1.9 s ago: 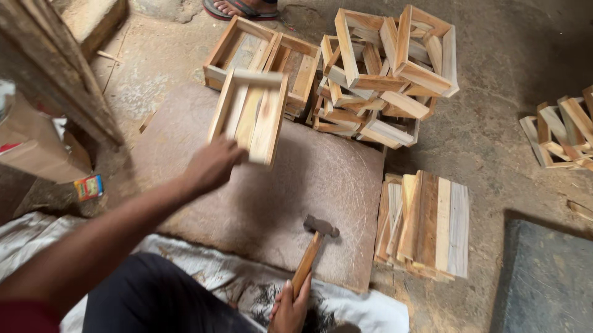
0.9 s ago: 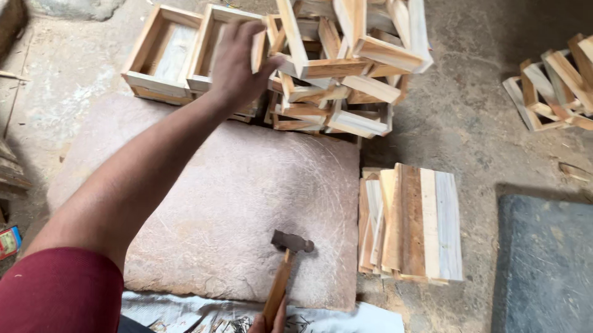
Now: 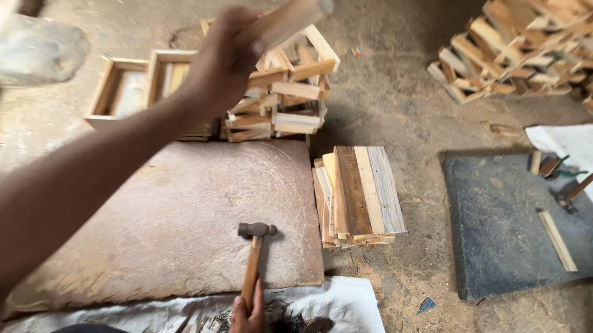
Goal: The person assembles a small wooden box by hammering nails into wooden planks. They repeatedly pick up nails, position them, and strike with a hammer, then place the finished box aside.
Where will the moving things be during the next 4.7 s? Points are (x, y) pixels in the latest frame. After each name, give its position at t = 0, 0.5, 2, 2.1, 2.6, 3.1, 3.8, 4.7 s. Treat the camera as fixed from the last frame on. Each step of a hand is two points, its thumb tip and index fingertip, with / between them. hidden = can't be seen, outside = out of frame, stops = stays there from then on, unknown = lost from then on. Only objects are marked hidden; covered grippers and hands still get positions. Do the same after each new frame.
ball-peen hammer with wooden handle: (253, 262) (278, 273) (264, 288) stops
open rectangular wooden frame: (278, 26) (215, 246) (213, 245) (213, 244) (202, 244) stops
three-plank striped wooden panel: (369, 190) (369, 190) (372, 188) (373, 188) outside outside outside outside
left hand: (258, 48)/(251, 25) (141, 258)/(152, 256) (168, 257)/(158, 245) (171, 255)/(160, 244) (168, 273)/(208, 259) (172, 315)/(188, 308) (172, 320)/(192, 306) outside
right hand: (238, 296)/(258, 277) (269, 295)/(286, 277) (353, 218)/(395, 187) (362, 219)/(403, 187) outside outside outside outside

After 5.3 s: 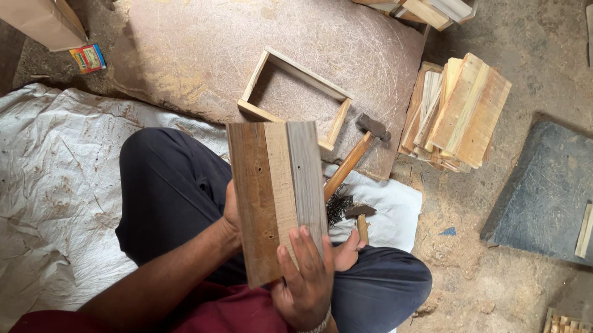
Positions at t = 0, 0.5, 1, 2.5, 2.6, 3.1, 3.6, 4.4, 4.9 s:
three-plank striped wooden panel: (278, 199) (312, 124) (305, 104) (286, 99) (285, 99) stops
left hand: (251, 166)/(286, 173) (255, 124)/(246, 111) (252, 101)/(244, 79) (253, 95)/(239, 64) (273, 104)/(269, 68) (308, 104)/(301, 72) (299, 106)/(292, 76) (300, 104)/(297, 74) (301, 108)/(297, 76)
right hand: (283, 267)/(284, 244) (355, 155)/(360, 143) (316, 149)/(358, 122) (293, 142)/(339, 115) (297, 143)/(334, 126) (296, 145)/(319, 139) (290, 148)/(312, 148) (287, 146)/(310, 146) (284, 151)/(309, 151)

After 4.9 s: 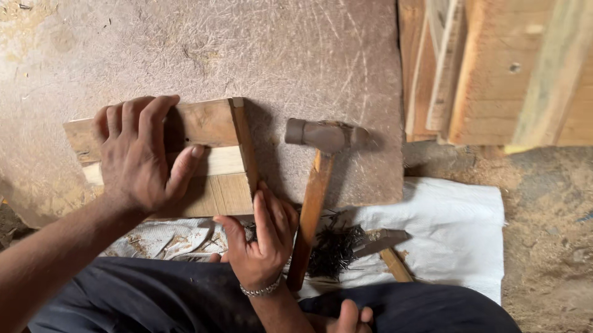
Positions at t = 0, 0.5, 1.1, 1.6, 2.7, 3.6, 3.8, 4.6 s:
three-plank striped wooden panel: (162, 164) (157, 166) (166, 157) (177, 147) (163, 152) stops
left hand: (197, 150)/(169, 95) (211, 138)/(185, 91) (214, 123)/(199, 83) (219, 107)/(192, 55) (321, 236)/(317, 227) (306, 244)/(310, 230) (298, 253)/(301, 235) (213, 90)/(213, 83)
right hand: (216, 217)/(256, 192) (249, 202)/(265, 173) (240, 156)/(223, 74) (253, 164)/(250, 107) (253, 154)/(245, 89) (245, 159)/(234, 90) stops

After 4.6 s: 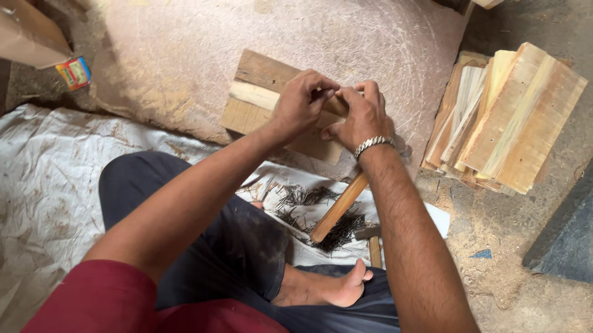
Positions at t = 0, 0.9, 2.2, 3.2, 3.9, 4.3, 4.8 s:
ball-peen hammer with wooden handle: (352, 192) (352, 192) (352, 192) (365, 186) (368, 130) (366, 130) (365, 126)
left hand: (332, 91)/(335, 88) (328, 94)/(331, 92) (327, 91)/(329, 82) (334, 89)/(339, 85) (335, 94)/(333, 52) (336, 94)/(332, 48) (322, 87)/(323, 53)
right hand: (322, 138)/(339, 98) (304, 169)/(326, 139) (342, 101)/(343, 95) (353, 205)/(348, 192) (357, 174)/(379, 148) stops

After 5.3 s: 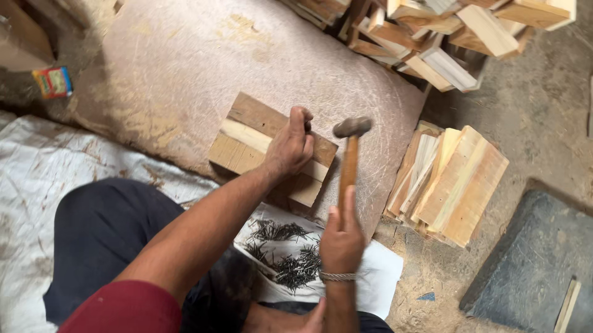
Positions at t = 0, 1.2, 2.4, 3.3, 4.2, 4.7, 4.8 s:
ball-peen hammer with wooden handle: (348, 176) (329, 217) (326, 215) (322, 214) (328, 221) (357, 209) (344, 199)
small dark nail: hidden hidden hidden (307, 145) (317, 155) (322, 156) (323, 156)
left hand: (307, 134)/(306, 116) (294, 209)/(296, 204) (257, 259)/(256, 258) (306, 143)/(304, 143) (313, 155)/(314, 152) (320, 159)/(329, 133) (319, 158)/(329, 124)
right hand: (332, 217)/(352, 201) (317, 234)/(331, 215) (314, 230)/(330, 214) (307, 231)/(324, 217) (318, 238)/(326, 218) (333, 243)/(360, 223) (326, 239)/(348, 217)

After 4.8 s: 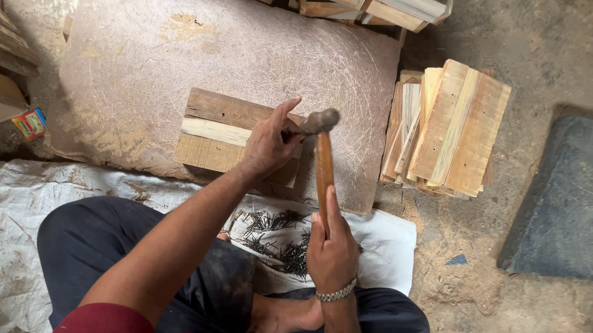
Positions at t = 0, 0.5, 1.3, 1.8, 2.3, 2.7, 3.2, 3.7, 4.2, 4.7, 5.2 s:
ball-peen hammer with wooden handle: (324, 171) (325, 169) (513, 233) (349, 171) (333, 202) (329, 197) (321, 191) (324, 190) (318, 204) (318, 209) (327, 197)
small dark nail: hidden hidden hidden hidden hidden hidden hidden hidden (287, 138) (286, 144) (297, 145)
left hand: (299, 137)/(298, 98) (301, 136)/(296, 92) (292, 126)/(291, 99) (295, 127)/(289, 105) (292, 122)/(288, 97) (282, 247)/(284, 235) (275, 244)/(280, 237) (271, 204)/(276, 197) (283, 138)/(284, 135) (282, 143)/(283, 143) (293, 149)/(298, 143)
right hand: (315, 216)/(335, 189) (316, 218)/(333, 188) (391, 236)/(444, 229) (326, 208)/(346, 188) (319, 225)/(340, 204) (319, 215)/(338, 196) (310, 209)/(330, 191) (310, 211)/(329, 194) (306, 222)/(326, 200) (307, 228)/(326, 206) (310, 231)/(336, 207)

